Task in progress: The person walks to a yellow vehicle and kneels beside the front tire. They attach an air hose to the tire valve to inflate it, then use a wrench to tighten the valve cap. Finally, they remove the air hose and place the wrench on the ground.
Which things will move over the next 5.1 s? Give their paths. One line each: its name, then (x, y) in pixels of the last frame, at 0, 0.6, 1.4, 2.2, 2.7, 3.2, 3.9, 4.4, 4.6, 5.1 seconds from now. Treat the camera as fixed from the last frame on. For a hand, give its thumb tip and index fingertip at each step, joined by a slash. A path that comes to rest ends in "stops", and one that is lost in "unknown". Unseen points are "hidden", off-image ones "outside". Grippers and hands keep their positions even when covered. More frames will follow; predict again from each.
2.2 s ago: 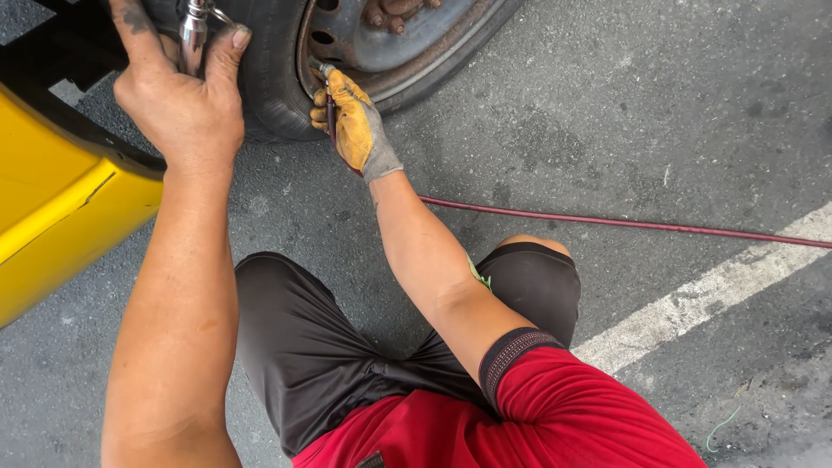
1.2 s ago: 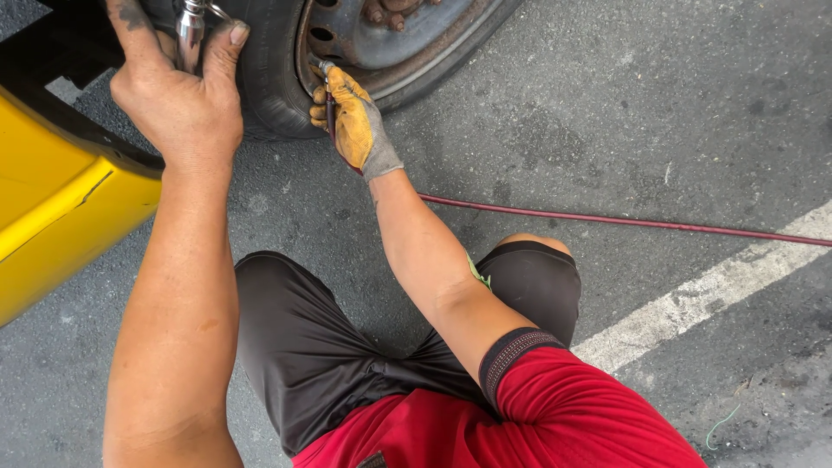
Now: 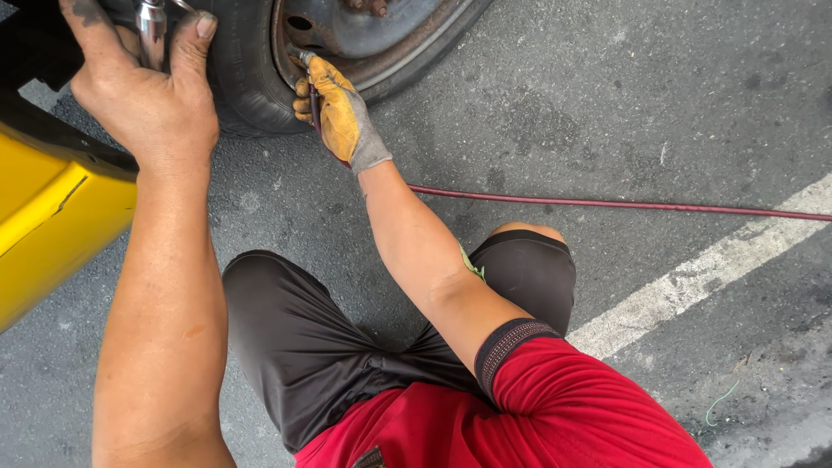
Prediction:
chrome tire pressure gauge: (151, 18) outside outside outside outside outside outside outside outside outside

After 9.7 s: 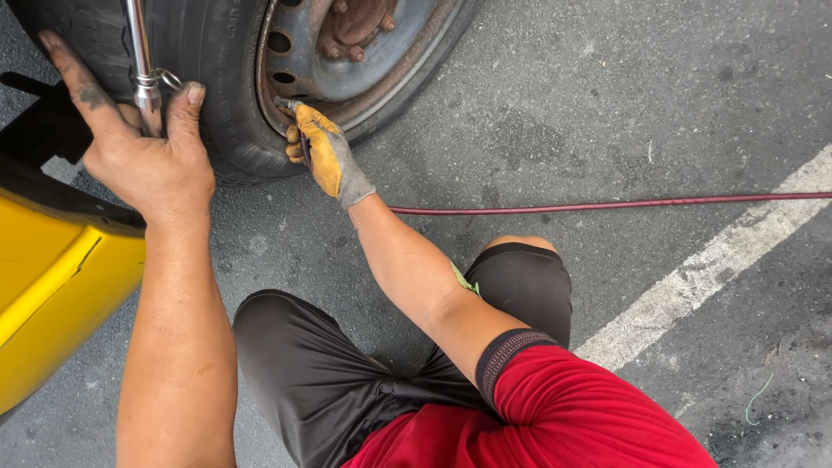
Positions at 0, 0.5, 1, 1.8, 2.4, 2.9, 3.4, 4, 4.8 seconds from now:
chrome tire pressure gauge: (143, 62) (129, 63) (142, 65) (142, 60) (151, 61) (172, 56) (179, 62) (180, 67) (169, 92)
left hand: (192, 71)/(47, 49) (192, 88)/(68, 60) (199, 82)/(78, 59) (195, 78)/(58, 50) (201, 81)/(55, 51) (209, 78)/(74, 55) (214, 76)/(88, 53) (214, 75)/(93, 58) (208, 74)/(130, 69)

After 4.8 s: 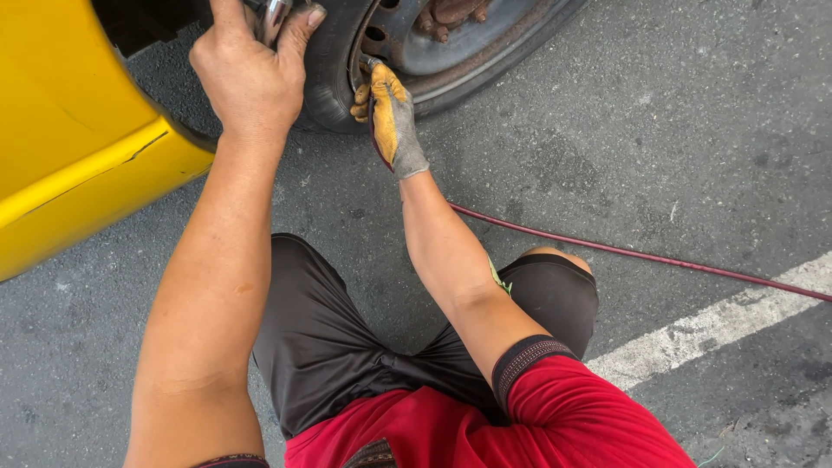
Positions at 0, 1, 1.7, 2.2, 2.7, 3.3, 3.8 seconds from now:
chrome tire pressure gauge: (276, 13) (274, 10) (276, 9) (276, 8) (276, 7) (270, 24) (270, 260)
red air hose with metal chuck: (569, 239) (568, 239) (569, 239) (569, 239) (569, 239) (570, 243) (576, 272)
left hand: (317, 9)/outside (315, 6)/outside (314, 6)/outside (314, 7)/outside (312, 7)/outside (315, 4)/(272, 18) (303, 265)/(303, 268)
right hand: (380, 65)/(360, 59) (380, 66)/(361, 59) (380, 66)/(360, 59) (380, 65)/(361, 59) (380, 66)/(360, 60) (380, 63)/(363, 57) (409, 105)/(384, 112)

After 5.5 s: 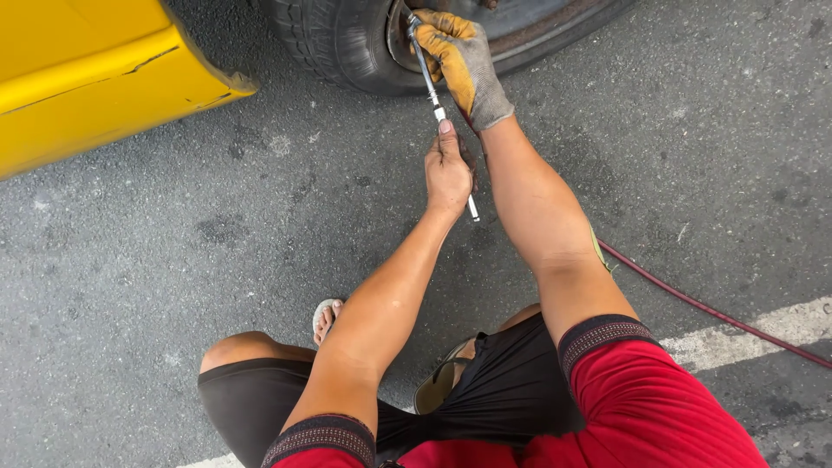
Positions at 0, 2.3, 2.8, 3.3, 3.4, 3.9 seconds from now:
chrome tire pressure gauge: (435, 104) hidden hidden hidden hidden (321, 176)
red air hose with metal chuck: (637, 270) (565, 235) (544, 213) (538, 225) (542, 233) (530, 235)
right hand: (419, 26)/(410, 19) (424, 14)/(399, 2) (416, 11)/(399, 5) (419, 13)/(400, 23) (419, 16)/(408, 11) (419, 13)/(408, 15)

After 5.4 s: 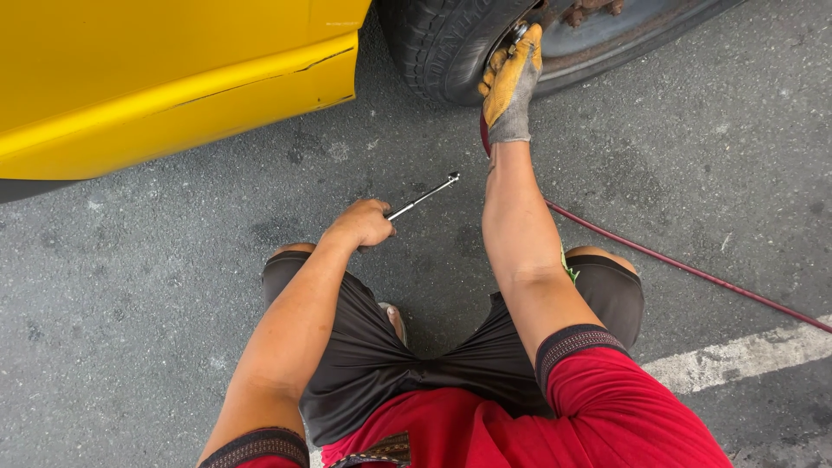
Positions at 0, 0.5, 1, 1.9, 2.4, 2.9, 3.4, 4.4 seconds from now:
red air hose with metal chuck: (624, 242) (624, 241) (626, 241) (628, 238) (624, 235) (615, 230) (606, 224) (580, 219)
left hand: (393, 230)/(389, 208) (396, 232)/(392, 212) (396, 233)/(392, 213) (396, 234)/(389, 212) (395, 234)/(386, 211) (397, 234)/(388, 217) (401, 231)/(390, 213) (399, 237)/(393, 237)
right hand: (540, 28)/(514, 33) (540, 29)/(515, 39) (539, 29)/(513, 37) (532, 31)/(507, 46) (525, 31)/(504, 34) (524, 32)/(505, 32) (514, 29)/(500, 20) (484, 30)/(473, 26)

